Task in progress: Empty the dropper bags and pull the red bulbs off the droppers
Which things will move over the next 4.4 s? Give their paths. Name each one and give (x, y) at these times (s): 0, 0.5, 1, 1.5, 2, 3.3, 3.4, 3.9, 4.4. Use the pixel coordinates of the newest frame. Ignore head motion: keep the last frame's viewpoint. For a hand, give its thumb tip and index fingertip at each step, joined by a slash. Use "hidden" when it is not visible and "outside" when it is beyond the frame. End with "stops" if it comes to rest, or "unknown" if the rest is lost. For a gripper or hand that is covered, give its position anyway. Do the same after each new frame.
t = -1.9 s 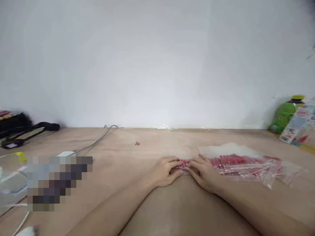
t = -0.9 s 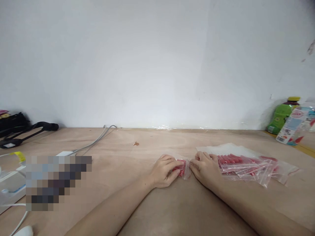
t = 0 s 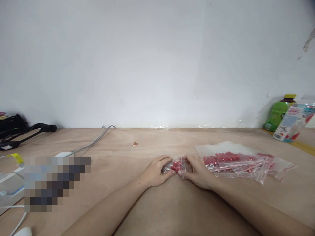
clear zip bag: (171, 167) (171, 166) (167, 162) (167, 161) (168, 162) (163, 168) (163, 168) (163, 168) (151, 157)
bunch of red-bulb droppers: hidden (182, 162) (195, 150) (192, 161) (191, 164) hidden hidden hidden (190, 162)
bunch of red-bulb droppers: hidden hidden (170, 163) (170, 161) (171, 163) (174, 170) (174, 169) (176, 167) (194, 144)
left hand: (175, 172)/(176, 160) (174, 171)/(174, 158) (169, 167)/(167, 155) (168, 166)/(167, 155) (169, 169)/(168, 156) (165, 171)/(165, 158) (165, 171)/(165, 158) (164, 170)/(165, 158) (152, 162)/(149, 156)
right hand: (180, 170)/(180, 163) (184, 165)/(182, 162) (197, 152)/(194, 149) (195, 169)/(185, 169) (192, 166)/(189, 164) (175, 173)/(175, 167) (176, 173)/(175, 168) (176, 169)/(174, 169) (192, 145)/(191, 145)

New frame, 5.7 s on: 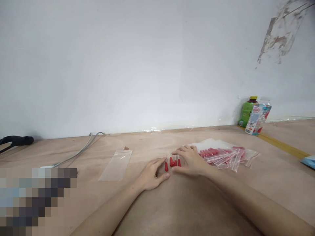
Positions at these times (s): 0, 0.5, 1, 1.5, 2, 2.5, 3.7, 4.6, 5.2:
clear zip bag: hidden hidden (212, 149) (183, 150) (160, 183) (156, 186) (157, 187) (161, 185) (160, 186)
left hand: (169, 174)/(167, 158) (173, 168)/(171, 154) (171, 168)/(170, 156) (170, 170)/(168, 155) (146, 166)/(149, 160) (165, 186)/(171, 173) (170, 181)/(170, 188) (164, 189)/(166, 169) (165, 196)/(164, 171)
right hand: (173, 169)/(172, 155) (210, 166)/(203, 154) (209, 145)/(211, 148) (196, 141)/(199, 142) (172, 171)/(175, 174) (181, 185)/(179, 187) (175, 182)/(175, 186) (181, 179)/(174, 183) (173, 187)/(168, 180)

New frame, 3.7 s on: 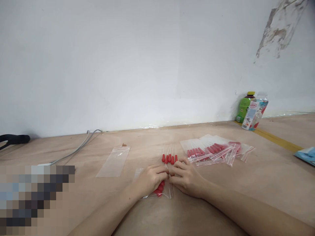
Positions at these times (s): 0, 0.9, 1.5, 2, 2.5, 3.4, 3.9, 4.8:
bunch of red-bulb droppers: hidden hidden hidden (168, 175) (170, 173) (190, 146) (183, 154) (181, 154)
left hand: (166, 176)/(167, 183) (160, 184)/(163, 164) (161, 191)/(161, 167) (161, 190)/(161, 167) (161, 188)/(161, 169) (161, 187)/(161, 170) (161, 187)/(162, 170) (161, 184)/(162, 170)
right hand: (171, 177)/(172, 181) (178, 174)/(171, 178) (170, 182)/(165, 176) (170, 181)/(166, 178) (173, 177)/(169, 175) (195, 147)/(191, 146) (185, 156)/(180, 154) (169, 191)/(167, 184)

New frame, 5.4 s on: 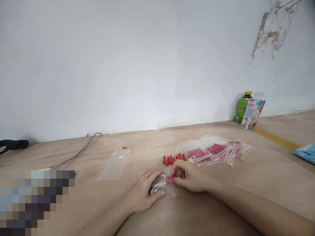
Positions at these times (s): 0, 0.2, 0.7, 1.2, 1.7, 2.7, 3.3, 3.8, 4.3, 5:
clear zip bag: (159, 184) (159, 184) (161, 186) (159, 190) (156, 192) (128, 162) stops
clear zip bag: (193, 151) (193, 151) (193, 151) (193, 151) (193, 151) (195, 149) (173, 171) (164, 197) (164, 193) (162, 195)
bunch of red-bulb droppers: (169, 180) (170, 179) (177, 182) (188, 146) (172, 153) stops
left hand: (163, 192)/(164, 171) (163, 193)/(164, 171) (163, 197)/(164, 173) (156, 176)/(159, 174) (150, 174)/(147, 178) (124, 155)/(124, 154) (145, 160)/(146, 157) (167, 172)/(175, 169) (170, 173)/(176, 176) (174, 179)/(171, 183)
right hand: (176, 179)/(173, 175) (174, 184)/(173, 177) (186, 186)/(180, 181) (192, 141)/(189, 140) (174, 153)/(168, 152) (200, 154)/(197, 158) (182, 152)/(184, 157) (177, 177)/(173, 173) (180, 180)/(177, 184) (178, 181)/(178, 186)

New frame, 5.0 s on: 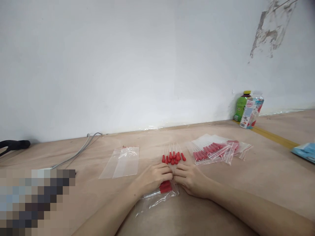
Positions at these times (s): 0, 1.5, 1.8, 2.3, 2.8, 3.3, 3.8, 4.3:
clear zip bag: (158, 192) (159, 184) stops
bunch of red-bulb droppers: hidden (166, 175) (170, 170) (191, 140) (184, 156) stops
bunch of red-bulb droppers: hidden hidden hidden (165, 184) (164, 184) (164, 184) (166, 182) (174, 180)
left hand: (172, 178)/(170, 182) (161, 193)/(162, 171) (160, 190)/(161, 171) stops
right hand: (177, 179)/(176, 185) (166, 181)/(165, 178) (172, 173)/(170, 169) (193, 143)/(190, 140) (187, 158)/(183, 156) (172, 183)/(171, 180) (172, 188)/(170, 181) (177, 190)/(174, 182)

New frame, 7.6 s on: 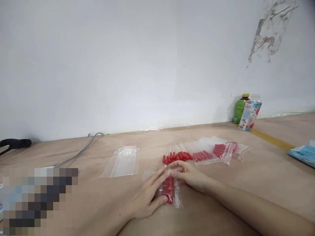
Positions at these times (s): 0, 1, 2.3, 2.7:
clear zip bag: (164, 189) (161, 185) (158, 183) (161, 184)
left hand: (166, 199)/(169, 172) (172, 177)/(174, 179) (164, 173)/(166, 175) (163, 182)/(168, 170)
right hand: (171, 173)/(171, 169) (171, 181)/(176, 170) (176, 184)/(176, 186) (172, 178)/(169, 180)

